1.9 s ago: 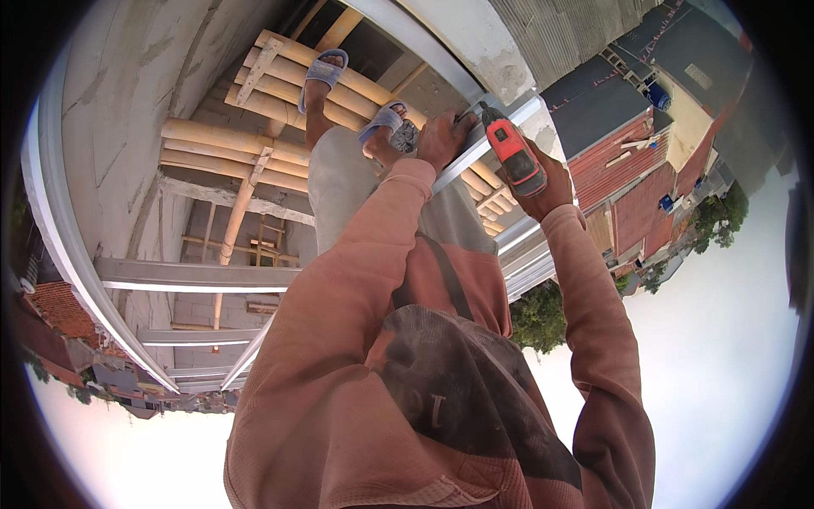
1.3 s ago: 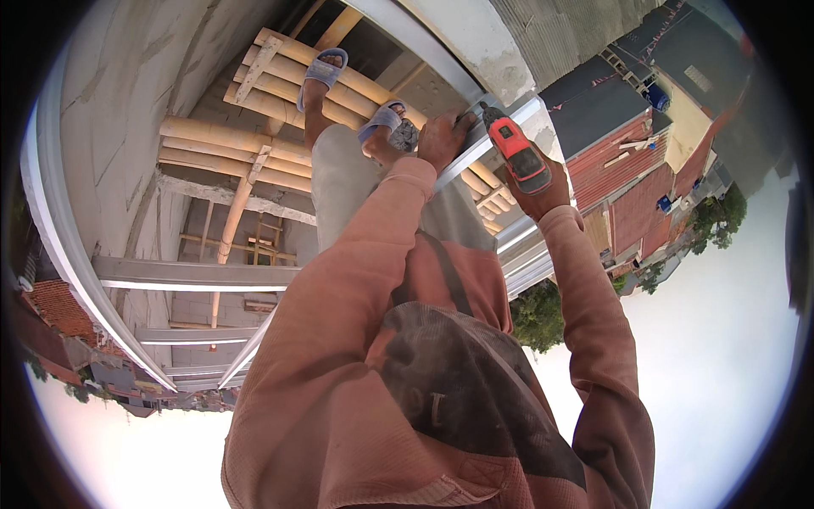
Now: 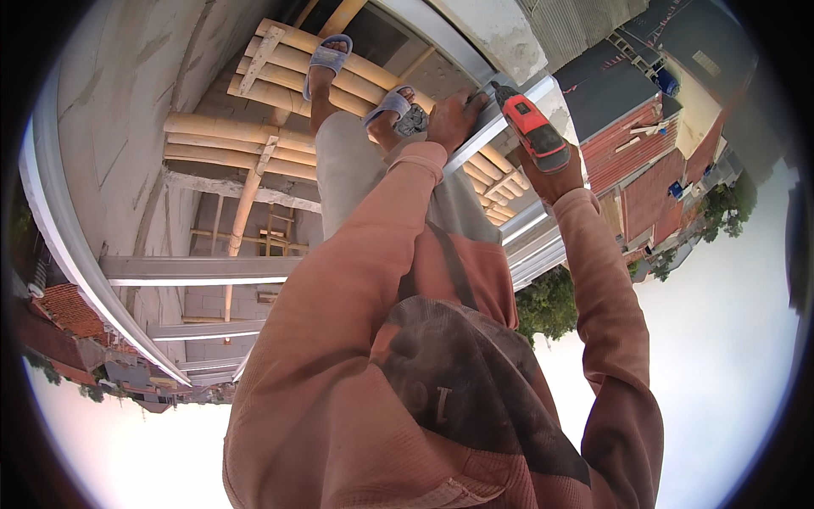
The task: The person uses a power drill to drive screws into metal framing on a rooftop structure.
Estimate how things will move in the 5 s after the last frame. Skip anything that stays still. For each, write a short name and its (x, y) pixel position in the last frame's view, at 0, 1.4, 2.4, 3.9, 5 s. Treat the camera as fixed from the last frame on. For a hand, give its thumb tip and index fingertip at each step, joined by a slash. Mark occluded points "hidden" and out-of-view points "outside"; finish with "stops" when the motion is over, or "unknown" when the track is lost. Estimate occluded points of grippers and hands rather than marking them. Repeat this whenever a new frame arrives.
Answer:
red and black cordless drill: (529, 126) (542, 118) (541, 123) (528, 119) (548, 119)
left hand: (488, 99)/(474, 96) (494, 96)/(484, 82) (493, 97)/(482, 89) stops
right hand: (516, 149)/(525, 126) (508, 112)/(520, 110) (508, 125)/(518, 119) (502, 135)/(515, 132) (520, 123)/(529, 115)

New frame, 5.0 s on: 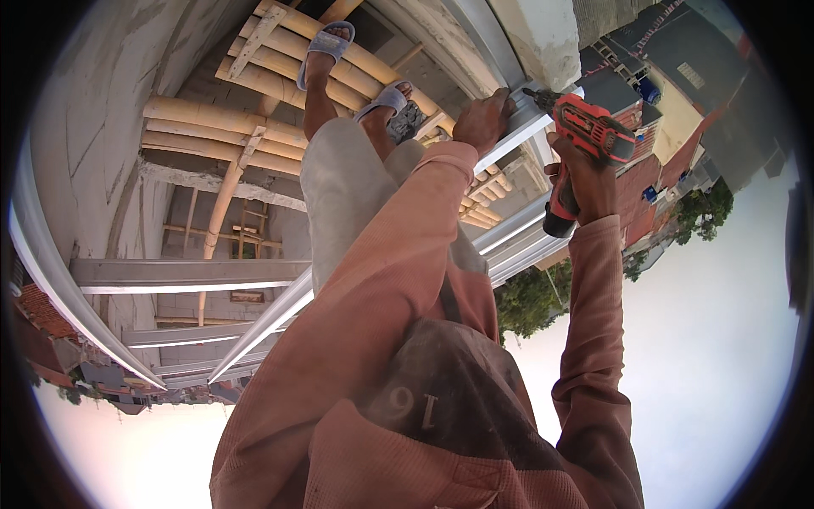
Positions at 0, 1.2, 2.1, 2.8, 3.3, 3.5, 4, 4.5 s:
red and black cordless drill: (581, 132) (574, 131) (526, 134) (561, 132) (556, 135) (551, 137) (551, 128) (590, 140)
right hand: (555, 133)/(561, 125) (545, 142)/(552, 137) (515, 156)/(534, 136) (548, 154)/(557, 138) (555, 155)/(562, 136) (550, 161)/(559, 135) (545, 158)/(556, 130) (565, 166)/(569, 155)

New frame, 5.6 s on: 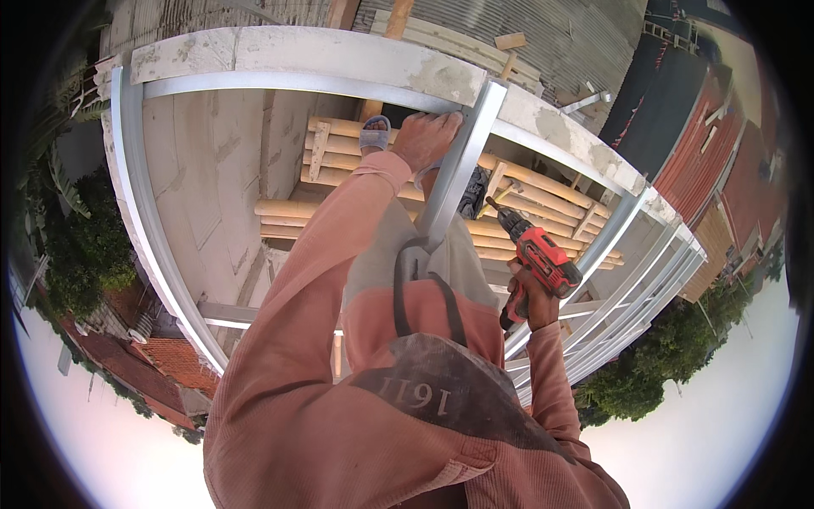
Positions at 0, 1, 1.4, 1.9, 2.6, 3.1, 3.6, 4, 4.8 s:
red and black cordless drill: (539, 257) (541, 262) (540, 260) (475, 249) (418, 300) (444, 299) (434, 249) (402, 231) (399, 233)
left hand: (451, 131)/(454, 120) (335, 266)/(340, 259) (343, 276)/(348, 275) (393, 216)/(402, 212) (435, 239)/(470, 236) (473, 256)/(504, 261) (445, 207)/(479, 222) (414, 185)/(452, 192) (402, 187)/(445, 203)
right hand: (516, 268)/(515, 268) (518, 271)/(516, 268) (512, 270)/(514, 261) (469, 281)/(502, 232) (477, 301)/(494, 285) (502, 276)/(498, 250) (490, 274)/(484, 271) (468, 277)/(461, 266) (448, 248)/(450, 238)

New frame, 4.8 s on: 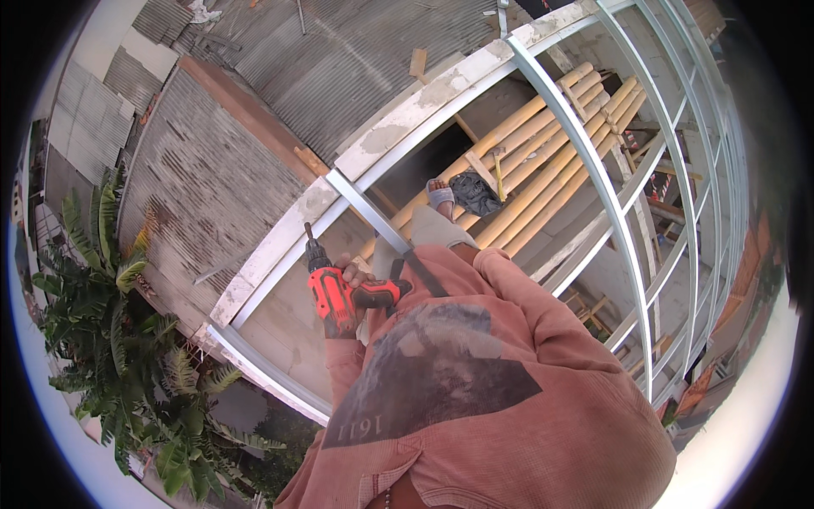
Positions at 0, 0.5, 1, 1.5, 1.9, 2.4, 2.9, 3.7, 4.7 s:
red and black cordless drill: (337, 289) (331, 292) (335, 279) (335, 275) (360, 269) (394, 272) (402, 272) (393, 281) (379, 262)
small metal screw: hidden hidden hidden hidden hidden (406, 170) (410, 171) (387, 178) (292, 192)
left hand: (316, 273)/(344, 258) (316, 273)/(340, 254) (319, 263)/(345, 246) (316, 256)/(345, 240) (327, 236)/(377, 235) (391, 234)/(412, 251) (395, 230)/(418, 251) (366, 228)/(411, 232) (292, 230)/(327, 204)
right hand: (445, 256)/(442, 248) (421, 210)/(420, 198) (440, 204)/(442, 198) (463, 232)/(465, 230) (491, 203)/(491, 209) (422, 167)/(415, 166) (418, 179)/(409, 165) (399, 180)/(378, 179) (395, 263)/(370, 242)

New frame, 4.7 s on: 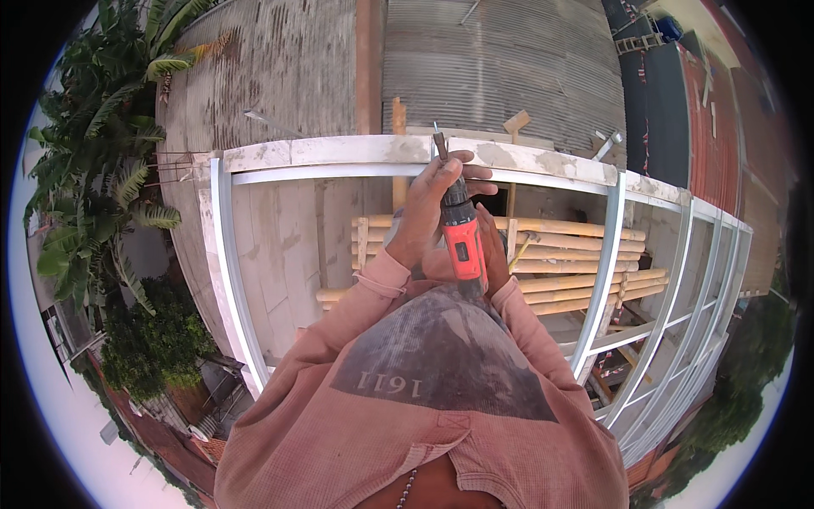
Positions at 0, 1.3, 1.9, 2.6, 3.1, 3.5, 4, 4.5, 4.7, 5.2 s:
red and black cordless drill: (462, 235) (446, 260) (477, 181) (442, 157) (438, 161) (455, 155) (457, 168) (468, 155) stops
left hand: (446, 152)/(475, 162) (401, 205)/(414, 204) (444, 194)/(420, 202) (468, 185)/(448, 178) (470, 185)/(450, 177) (472, 185)/(452, 176) (439, 169)/(445, 173) (425, 166)/(437, 174) stops
right hand: (454, 247)/(457, 216) (444, 279)/(439, 237) (472, 204)/(473, 196) (439, 174)/(443, 169) (435, 178)/(438, 172) (458, 173)/(463, 165) (467, 175)/(446, 158) (476, 172)/(467, 157) (474, 173)/(466, 158) (476, 175)/(460, 158)

